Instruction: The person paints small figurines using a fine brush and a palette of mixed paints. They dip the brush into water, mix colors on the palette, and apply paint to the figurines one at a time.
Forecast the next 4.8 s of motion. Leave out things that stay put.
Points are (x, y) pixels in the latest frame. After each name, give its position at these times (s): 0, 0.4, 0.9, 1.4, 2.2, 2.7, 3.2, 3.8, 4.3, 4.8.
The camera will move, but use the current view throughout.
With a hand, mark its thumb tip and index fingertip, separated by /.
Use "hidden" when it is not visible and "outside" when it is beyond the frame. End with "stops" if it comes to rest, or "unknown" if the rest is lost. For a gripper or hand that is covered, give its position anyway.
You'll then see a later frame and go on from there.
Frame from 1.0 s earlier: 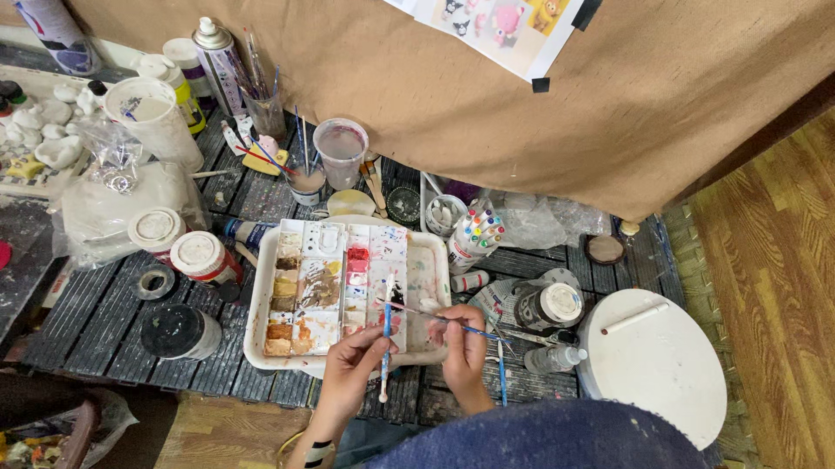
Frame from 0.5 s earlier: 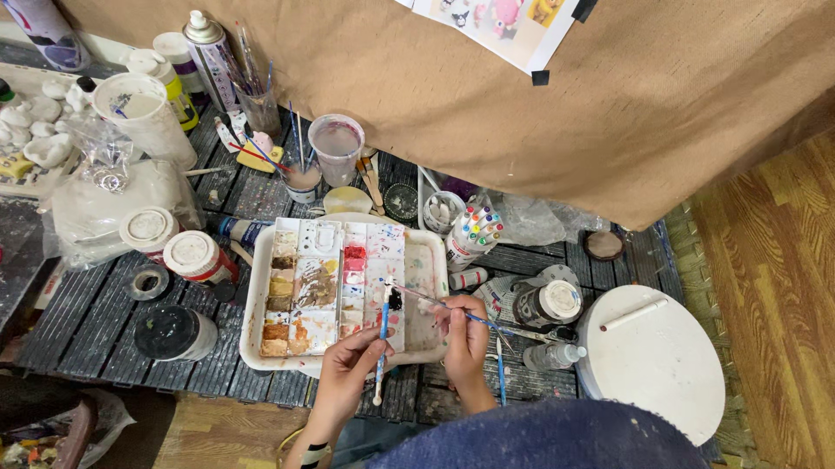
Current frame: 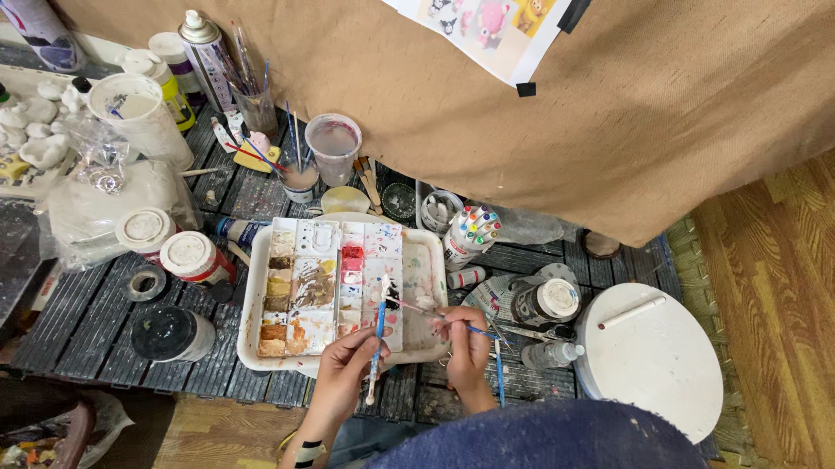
fine paintbrush with blue handle: (446, 318) (458, 311) (448, 317) (454, 317) (460, 308) (452, 331) (452, 334) (447, 334) (445, 332) (433, 306)
blue stick with white tip: (378, 339) (377, 339) (371, 345) (376, 334) (382, 334) (379, 328) (377, 329) (375, 329) (374, 329) (252, 315)
left hand: (374, 342)/(387, 332) (372, 342)/(387, 334) (366, 340)/(385, 339) (366, 343)/(387, 345) (372, 346)/(388, 344) (377, 341)/(381, 343) (378, 343)/(379, 337) (377, 346)/(376, 339) (375, 347)/(373, 345) (256, 331)/(257, 331)
right hand: (457, 321)/(451, 318) (464, 314)/(457, 308) (455, 320)/(450, 317) (464, 320)/(457, 316) (471, 312)/(465, 308) (465, 334)/(459, 332) (461, 337)/(456, 331) (455, 336)/(448, 332) (454, 336)/(449, 332) (430, 311)/(431, 303)

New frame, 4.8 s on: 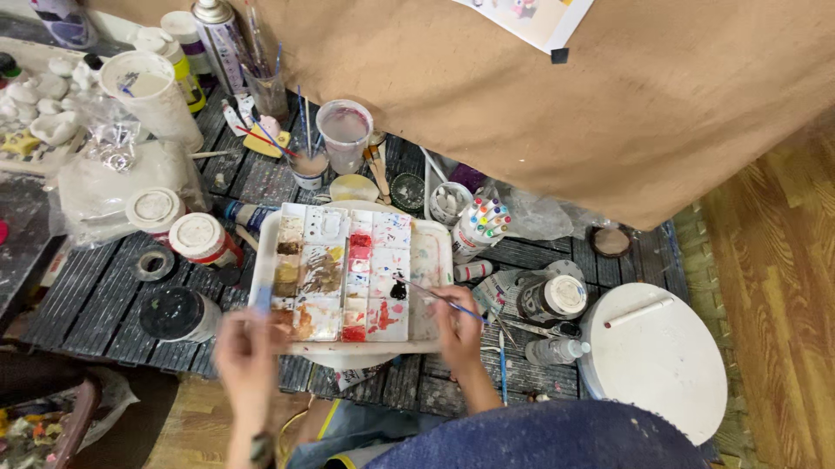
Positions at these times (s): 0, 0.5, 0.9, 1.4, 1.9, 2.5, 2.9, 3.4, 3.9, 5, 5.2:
fine paintbrush with blue handle: (444, 298) (410, 276) (407, 266) (421, 262) (407, 263) (412, 260) (416, 256) (403, 249) (394, 250) (408, 258) (409, 263)
blue stick with white tip: (262, 302) (243, 306) (252, 310) (253, 309) (259, 312) stops
left hand: (266, 318)/(266, 318) (246, 312)/(244, 308) (255, 317)/(251, 314) (255, 317)/(252, 314) (261, 322)/(255, 315) stops
right hand: (440, 303)/(441, 295) (400, 277)/(399, 271) (393, 269)/(394, 265) (408, 265)/(408, 260) (399, 262)/(398, 263) (404, 261)/(404, 259) (398, 260)/(398, 258) (392, 251)/(392, 248) (386, 252)/(385, 251) (399, 260)/(397, 256) (402, 269)/(396, 266)

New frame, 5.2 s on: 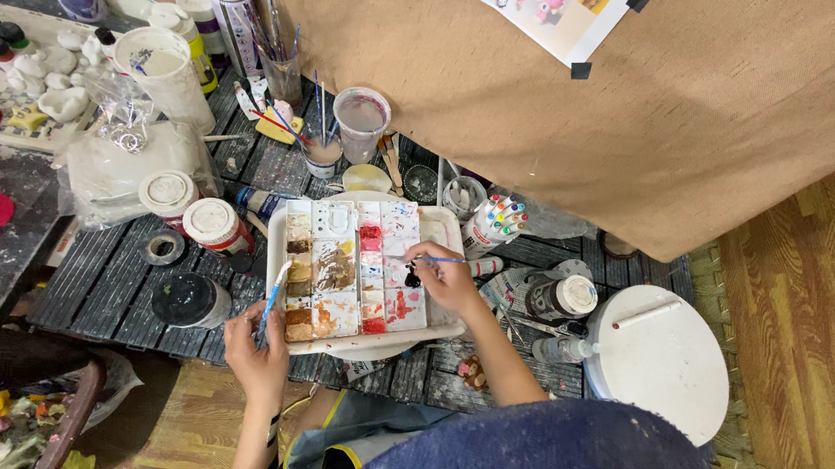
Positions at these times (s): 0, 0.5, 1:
fine paintbrush with blue handle: (423, 258) (428, 261) (462, 261)
right hand: (416, 264)/(410, 261) (421, 263)/(425, 256) (450, 264)/(446, 260)

